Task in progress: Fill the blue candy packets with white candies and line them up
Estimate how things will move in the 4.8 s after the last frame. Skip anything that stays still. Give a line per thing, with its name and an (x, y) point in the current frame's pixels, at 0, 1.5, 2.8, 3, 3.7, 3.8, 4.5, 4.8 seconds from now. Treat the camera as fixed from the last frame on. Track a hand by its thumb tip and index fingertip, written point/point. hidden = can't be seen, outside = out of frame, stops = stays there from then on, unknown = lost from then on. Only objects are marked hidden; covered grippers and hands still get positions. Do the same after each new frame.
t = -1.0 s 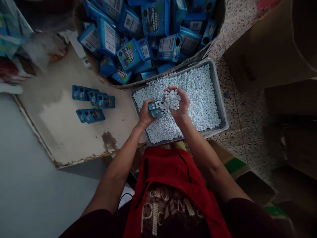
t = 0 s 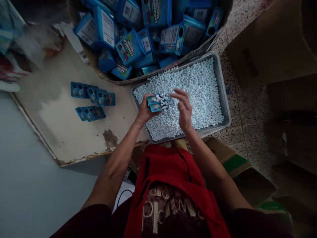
pair of blue candy packets: (156, 104) (156, 104) (165, 103) (159, 101) (150, 101) (153, 102) (151, 108) (143, 108)
left hand: (162, 112)/(153, 97) (157, 111)/(154, 99) (162, 107)/(164, 97) (163, 112)/(157, 96) (158, 111)/(145, 97) (160, 111)/(148, 97) (155, 116)/(146, 101) (147, 118)/(137, 102)
right hand: (180, 103)/(169, 97) (190, 82)/(170, 82) (165, 87)/(168, 90) (184, 82)/(173, 90) (178, 81)/(165, 85) (177, 82)/(164, 86) (181, 98)/(181, 95) (177, 95)/(181, 93)

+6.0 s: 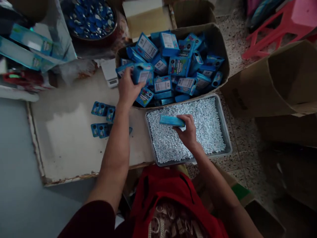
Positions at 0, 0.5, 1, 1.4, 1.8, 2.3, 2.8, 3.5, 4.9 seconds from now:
blue candy packet: (172, 121) (176, 130) (188, 126) (177, 128) (168, 134) (151, 131) (151, 130) (171, 114) (160, 123)
blue candy packet: (142, 73) (158, 121) (163, 130) (171, 134) (162, 141) (149, 138) (151, 136) (169, 121) (158, 127)
left hand: (148, 81)/(137, 75) (160, 127)/(155, 122) (165, 131)/(158, 130) (174, 138)/(163, 128) (166, 151)/(166, 138) (157, 141)/(150, 132) (160, 140)/(151, 132) (173, 129)/(171, 109) (159, 132)/(156, 122)
right hand: (174, 125)/(175, 116) (177, 139)/(183, 128) (185, 136)/(195, 131) (176, 138)/(184, 131) (165, 146)/(171, 137) (162, 121)/(160, 123) (168, 119)/(168, 117) (177, 108)/(176, 108) (189, 120)/(188, 114)

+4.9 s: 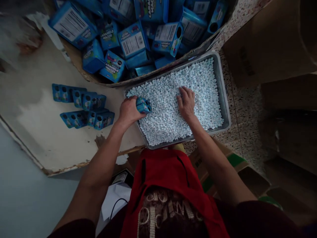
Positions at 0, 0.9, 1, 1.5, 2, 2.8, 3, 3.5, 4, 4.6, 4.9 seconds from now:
blue candy packet: (144, 102) (154, 102) (153, 105) (151, 100) (150, 106) (155, 104) (152, 103) (150, 104) (149, 101) (154, 107) (154, 105)
blue candy packet: (143, 108) (154, 111) (154, 113) (151, 107) (149, 113) (155, 113) (153, 112) (152, 112) (150, 107) (155, 117) (155, 114)
left hand: (145, 114)/(139, 101) (165, 119)/(153, 99) (164, 118)/(152, 98) (161, 114)/(149, 96) (148, 116)/(146, 103) (164, 120)/(155, 99) (160, 117)/(151, 99) (158, 117)/(147, 100) (149, 113)/(147, 99) (162, 124)/(151, 102) (160, 122)/(149, 101)
right hand: (178, 95)/(179, 87) (186, 84)/(169, 87) (185, 85)/(167, 89) (168, 98)/(153, 100) (170, 121)/(178, 111) (193, 90)/(181, 90) (194, 89)/(176, 92) (170, 106)/(155, 104) (160, 87)/(161, 82) (189, 85)/(175, 83) (189, 88)/(170, 85)

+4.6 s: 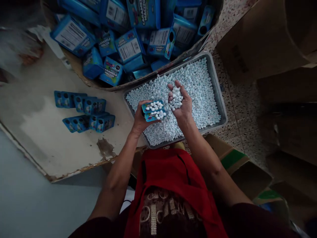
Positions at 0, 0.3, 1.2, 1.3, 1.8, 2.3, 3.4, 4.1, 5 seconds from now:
blue candy packet: (153, 107) (153, 106) (149, 107) (144, 107) (141, 114) (102, 100) (105, 98) stops
blue candy packet: (155, 116) (155, 114) (152, 116) (147, 115) (143, 123) (111, 100) (114, 98) stops
blue candy packet: hidden hidden hidden hidden hidden (128, 65) (120, 66) (166, 100) (158, 119)
blue candy packet: (111, 71) (111, 71) (111, 71) (111, 71) (111, 71) (111, 71) (104, 67) (127, 104) (155, 128)
left hand: (162, 123)/(150, 103) (160, 121)/(149, 102) (159, 123)/(147, 104) (155, 123)/(142, 105) (150, 133)/(140, 111) (117, 96)/(99, 100) (98, 82)/(104, 69) (130, 101)/(121, 86) (159, 123)/(153, 108)
right hand: (185, 84)/(172, 83) (184, 87)/(167, 86) (177, 102)/(175, 103) (174, 103)/(174, 103) (172, 104)/(174, 102) (125, 64)/(128, 61) (124, 71)/(119, 56) (155, 104)/(165, 93) (167, 116)/(162, 115)

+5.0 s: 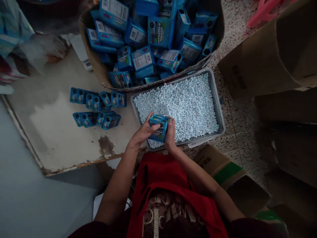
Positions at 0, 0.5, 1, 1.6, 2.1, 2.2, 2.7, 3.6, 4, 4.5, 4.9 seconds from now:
blue candy packet: (161, 122) (147, 110) (171, 105) (161, 108) (159, 109) (157, 107) (153, 113) (162, 113) (160, 110) (157, 110) (163, 108)
blue candy packet: (158, 130) (146, 115) (169, 109) (162, 116) (158, 115) (156, 114) (152, 119) (161, 121) (160, 118) (158, 117) (161, 113)
left hand: (163, 125)/(157, 112) (150, 121)/(144, 110) (171, 115)/(170, 104) (164, 117)/(162, 105) (159, 116)/(160, 105) (156, 115)/(159, 104) (151, 123)/(150, 113) (165, 123)/(164, 110) (161, 119)/(161, 107) (157, 121)/(155, 107) (159, 116)/(160, 107)
right hand: (170, 120)/(165, 119) (188, 100)/(193, 92) (181, 101)/(177, 99) (187, 100)/(176, 101) (177, 108)/(166, 106) (175, 115)/(165, 109) (167, 123)/(164, 115) (194, 105)/(183, 104) (193, 104)/(177, 104) (184, 92)/(180, 93) (166, 99)/(166, 99)

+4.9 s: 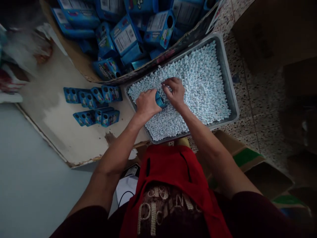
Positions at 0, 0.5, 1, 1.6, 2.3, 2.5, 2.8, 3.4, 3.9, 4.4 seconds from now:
blue candy packet: (160, 97) (155, 100) (146, 97) (148, 101) (153, 97) (153, 102) (149, 106) (95, 149) (90, 140) (90, 140)
blue candy packet: (159, 102) (157, 111) (149, 106) (149, 109) (158, 106) (157, 111) (152, 115) (104, 145) (96, 138) (96, 138)
blue candy packet: (133, 54) (133, 54) (133, 54) (133, 54) (133, 54) (133, 54) (133, 54) (133, 54) (134, 54) (135, 65)
left hand: (157, 107)/(157, 96) (165, 116)/(153, 97) (156, 114)/(145, 94) (148, 112)/(145, 99) (162, 111)/(150, 94) (162, 116)/(151, 100) (159, 123)/(148, 104) (109, 143)/(93, 149) (80, 128)/(67, 134) (115, 74)/(105, 60)
right hand: (160, 85)/(162, 86) (195, 87)/(187, 89) (177, 96)/(175, 92) (163, 92)/(165, 92) (186, 94)/(178, 101) (181, 97)/(180, 101) (168, 98)/(173, 90) (154, 79)/(155, 74) (142, 56)/(138, 45) (145, 74)/(153, 60)

